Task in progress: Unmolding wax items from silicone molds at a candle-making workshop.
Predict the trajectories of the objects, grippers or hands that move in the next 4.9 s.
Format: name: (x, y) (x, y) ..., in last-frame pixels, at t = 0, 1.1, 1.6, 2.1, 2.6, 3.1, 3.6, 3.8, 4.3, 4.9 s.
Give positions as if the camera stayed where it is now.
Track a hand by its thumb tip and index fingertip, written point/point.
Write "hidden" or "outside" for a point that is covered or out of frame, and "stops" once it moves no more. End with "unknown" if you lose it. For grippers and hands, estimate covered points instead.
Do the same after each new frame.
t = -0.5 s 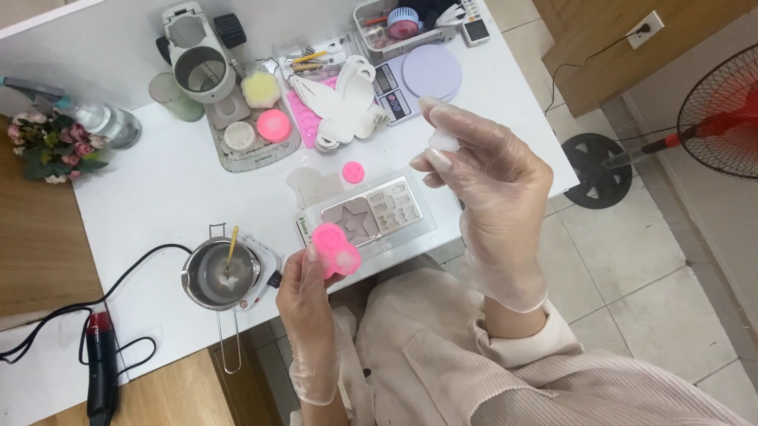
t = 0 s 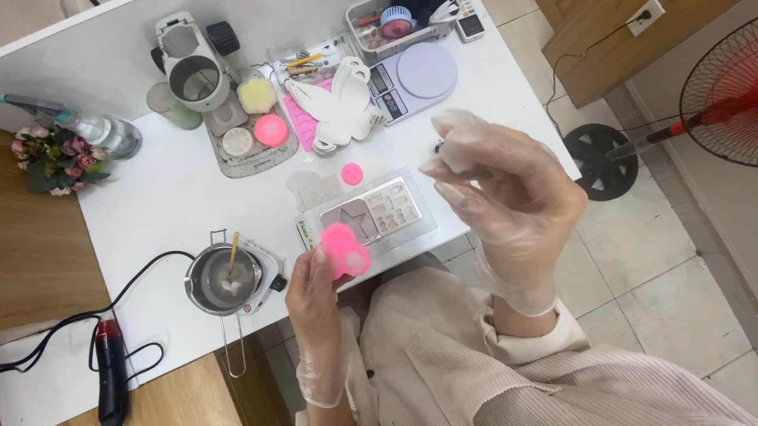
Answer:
pink three-cavity silicone mold: (345, 250) (360, 184) (379, 197) (368, 201) (283, 286) (203, 357) (196, 307) (213, 286) (242, 272) (249, 264)
large white wax flower: (456, 157) (405, 218) (433, 208) (411, 207) (319, 209) hidden hidden hidden hidden hidden
small white wax flower: (354, 260) hidden (398, 213) (336, 258) (295, 287) (213, 350) (213, 287) (224, 278) (251, 253) (266, 224)
small white wax flower: hidden hidden hidden hidden hidden hidden (222, 312) (233, 303) (260, 281) (261, 277)
left hand: (318, 253)/(335, 246) (349, 201)/(365, 186) (355, 206)/(369, 196) (354, 207)/(368, 198) (259, 304)/(274, 287) (191, 384)/(192, 365) (195, 316)/(189, 306) (215, 293)/(202, 287) (243, 278)/(227, 274) (243, 277)/(234, 272)
right hand: (440, 177)/(460, 142) (394, 240)/(403, 184) (403, 218)/(464, 146) (396, 221)/(415, 171) (319, 204)/(313, 190) (220, 283)/(209, 276) (220, 297)/(190, 283) (236, 290)/(207, 268) (253, 260)/(242, 236) (267, 217)/(260, 203)

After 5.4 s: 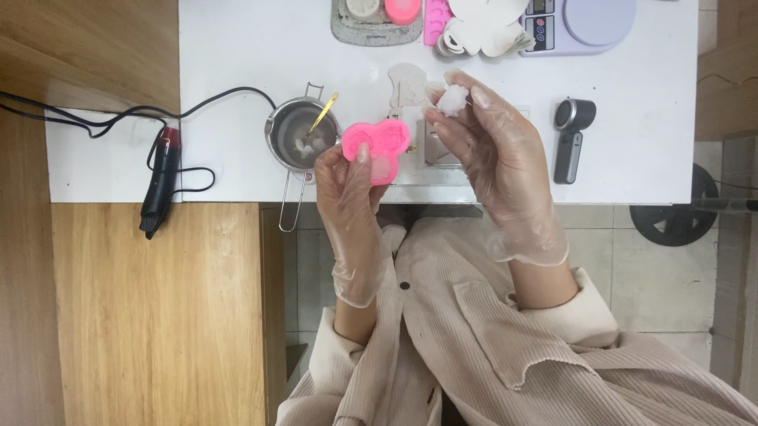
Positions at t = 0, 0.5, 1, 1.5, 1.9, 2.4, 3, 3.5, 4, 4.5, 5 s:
pink three-cavity silicone mold: (375, 148) (320, 164) (271, 179) (312, 157) (328, 155) (344, 148) (340, 144) (352, 150) (370, 154) (385, 161) (322, 170)
small white wax flower: (452, 101) (372, 138) hidden hidden hidden hidden hidden hidden hidden hidden hidden
small white wax flower: (380, 168) (329, 182) (285, 188) (321, 173) (352, 159) (375, 147) (406, 131) (593, 68) outside outside (530, 135)
left hand: (360, 153)/(357, 145) (296, 175)/(302, 168) (258, 200)/(263, 194) (308, 179)/(306, 168) (325, 176)/(323, 165) (348, 175)/(338, 167) (327, 169)/(327, 161) (336, 169)/(335, 166) (355, 165)/(355, 162) (370, 173)/(371, 169) (312, 187)/(307, 184)
right hand: (488, 93)/(456, 79) (383, 130)/(373, 119) (320, 138)/(315, 131) (333, 194)/(324, 159) (347, 176)/(351, 139) (366, 155)/(367, 127) (440, 121)/(410, 102) (593, 99)/(611, 17) outside outside (549, 136)/(541, 118)

